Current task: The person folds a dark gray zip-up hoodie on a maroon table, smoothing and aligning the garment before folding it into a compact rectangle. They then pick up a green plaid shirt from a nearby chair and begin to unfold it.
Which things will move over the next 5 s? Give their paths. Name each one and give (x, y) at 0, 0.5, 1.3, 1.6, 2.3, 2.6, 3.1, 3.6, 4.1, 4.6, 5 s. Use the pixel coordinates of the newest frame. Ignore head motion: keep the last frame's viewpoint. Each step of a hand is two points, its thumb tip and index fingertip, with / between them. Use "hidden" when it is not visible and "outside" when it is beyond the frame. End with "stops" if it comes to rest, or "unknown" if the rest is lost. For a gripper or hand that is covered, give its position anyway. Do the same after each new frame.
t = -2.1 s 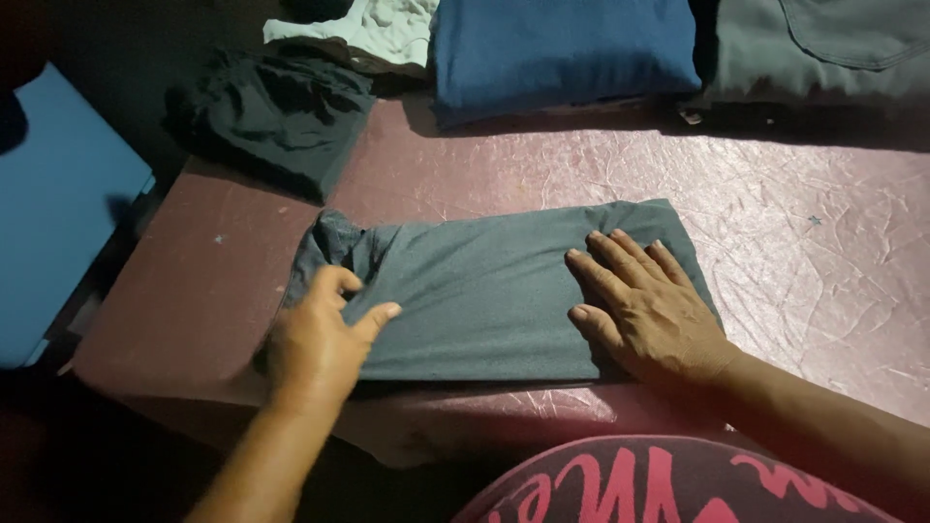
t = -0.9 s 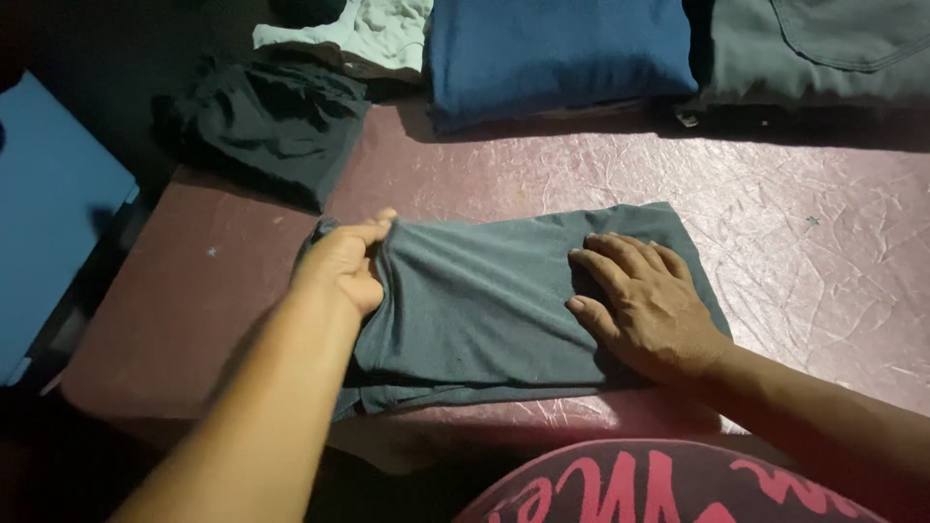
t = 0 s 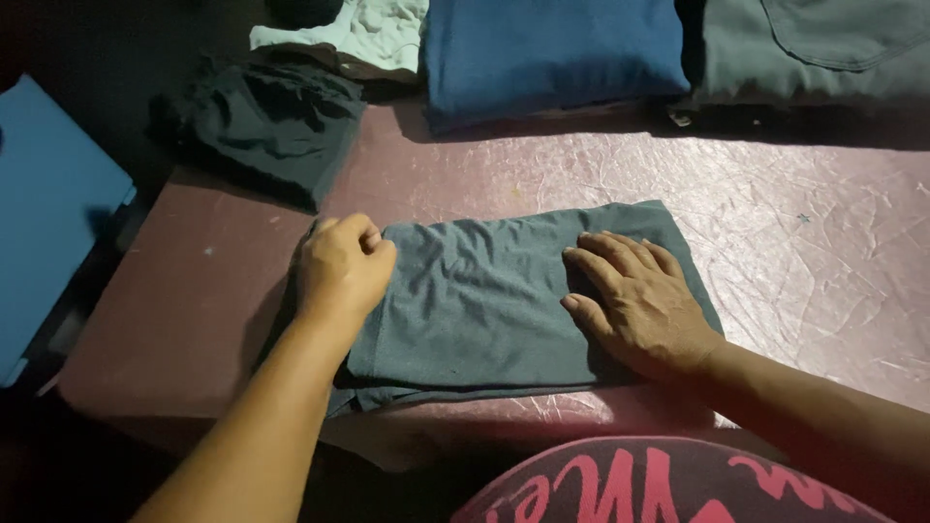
dark gray zip-up hoodie: (488, 307) (492, 305) (487, 303) (488, 305) (488, 311) (481, 311) (596, 291) (523, 296) (517, 291) (503, 261) (702, 219)
left hand: (380, 245)/(368, 249) (394, 243)/(377, 248) (382, 223)/(411, 233) (368, 217)/(347, 215) (387, 286)/(368, 250) (534, 332)/(495, 273) (583, 275)/(565, 243) (449, 277)/(442, 273) (474, 313)/(445, 260) (490, 231)/(553, 227) (619, 195)/(659, 192)
right hand: (569, 304)/(574, 251) (570, 301)/(574, 252) (566, 300)/(570, 248) (566, 300)/(571, 248) (640, 294)/(651, 242) (671, 283)/(667, 284) (780, 179)/(779, 183) (579, 247)/(565, 221) (572, 265)/(621, 231) (572, 345)/(549, 264) (894, 214)/(810, 221)

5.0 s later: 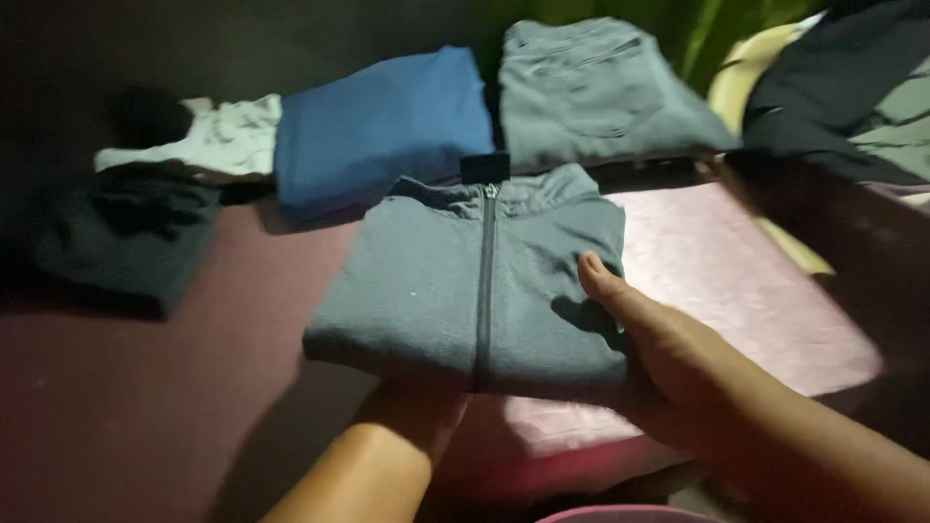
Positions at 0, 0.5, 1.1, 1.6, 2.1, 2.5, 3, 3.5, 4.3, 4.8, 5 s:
dark gray zip-up hoodie: (477, 288) (640, 224) (620, 39) (599, 113) (606, 113) (599, 45) stops
green plaid garment: hidden outside outside outside outside outside outside outside outside outside (872, 38)
olive green printed jacket: (898, 131) (898, 131) (898, 131) (898, 131) (898, 131) (898, 131) (898, 131) (898, 131) outside outside (877, 159)
left hand: (425, 277)/(466, 267) (555, 218)/(574, 226) (570, 60)/(584, 71) (592, 117)/(575, 83) (589, 121)/(570, 95) (713, 156)/(709, 107) outside outside outside outside (923, 107)/(904, 97)
right hand: (585, 264)/(564, 272) (691, 234)/(673, 215) (676, 62)/(672, 24) (600, 110)/(604, 75) (606, 127)/(610, 90) (703, 182)/(703, 137) outside outside outside outside outside

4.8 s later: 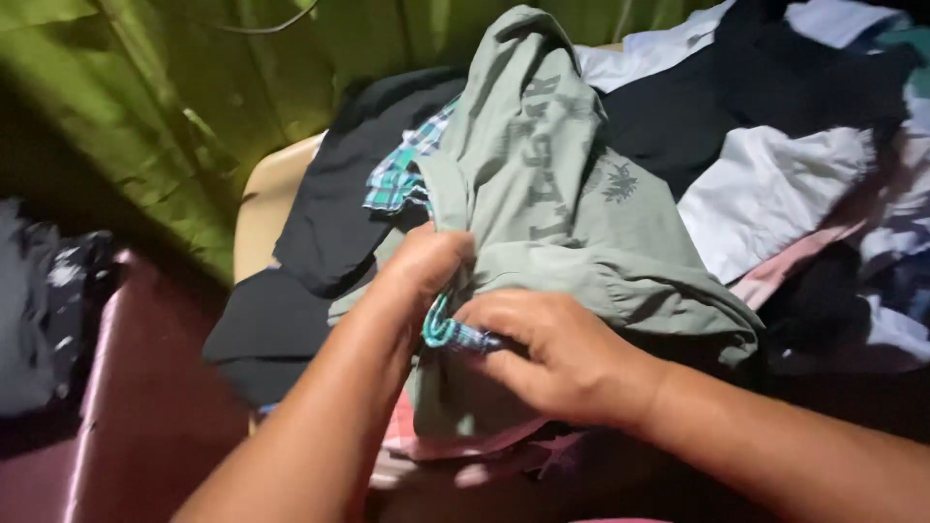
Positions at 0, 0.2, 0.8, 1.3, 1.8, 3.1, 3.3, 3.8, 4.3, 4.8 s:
green plaid garment: (407, 177) (327, 195) (82, 484) outside outside outside outside outside outside outside
olive green printed jacket: (552, 240) (475, 253) (332, 292) outside outside (162, 389) (144, 435) outside (211, 410) (352, 296)
left hand: (471, 249)/(484, 242) (360, 290)/(362, 265) (151, 496)/(147, 443) unknown
right hand: (502, 357)/(461, 321) (532, 288)/(569, 225) (185, 446)/(180, 416) outside outside outside outside outside outside (309, 342)/(335, 323)

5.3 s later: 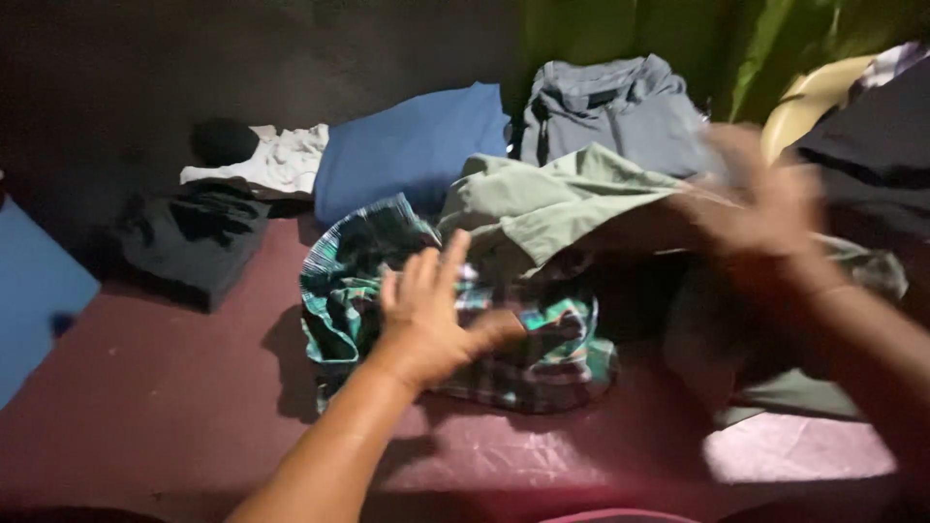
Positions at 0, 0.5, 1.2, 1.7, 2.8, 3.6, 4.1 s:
green plaid garment: (465, 320) (440, 261) (127, 263) (138, 293) stops
olive green printed jacket: (654, 240) (716, 244) (643, 219) (608, 261) (481, 271) (503, 240) (441, 288)
left hand: (471, 291)/(444, 223) (351, 248)/(342, 217) (319, 291)/(282, 235) (517, 284)/(502, 224) (275, 207)/(288, 192) (370, 138)/(354, 188) (200, 163)/(189, 156)
right hand: (674, 203)/(700, 146) (805, 209)/(808, 184) (724, 213)/(729, 188) (543, 320)/(519, 250) (641, 256)/(632, 253) (682, 287)/(655, 254) (567, 402)/(542, 397)

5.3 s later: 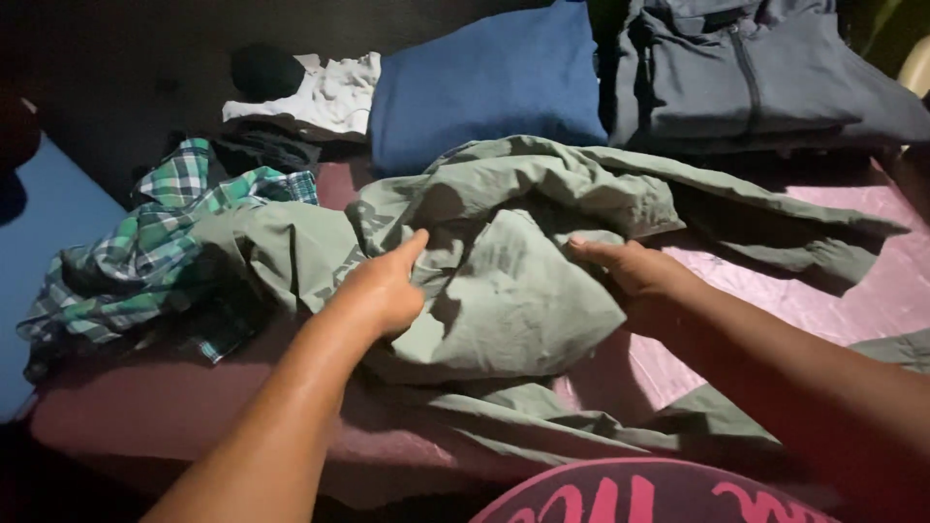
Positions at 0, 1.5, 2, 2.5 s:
olive green printed jacket: (509, 283) (568, 300) (592, 321) (581, 214)
left hand: (401, 297)/(421, 231) (439, 203)/(430, 187) (486, 242)/(455, 253) (295, 22)/(253, 15)
right hand: (571, 246)/(563, 255) (774, 178)/(828, 171) (827, 190)/(824, 210) outside

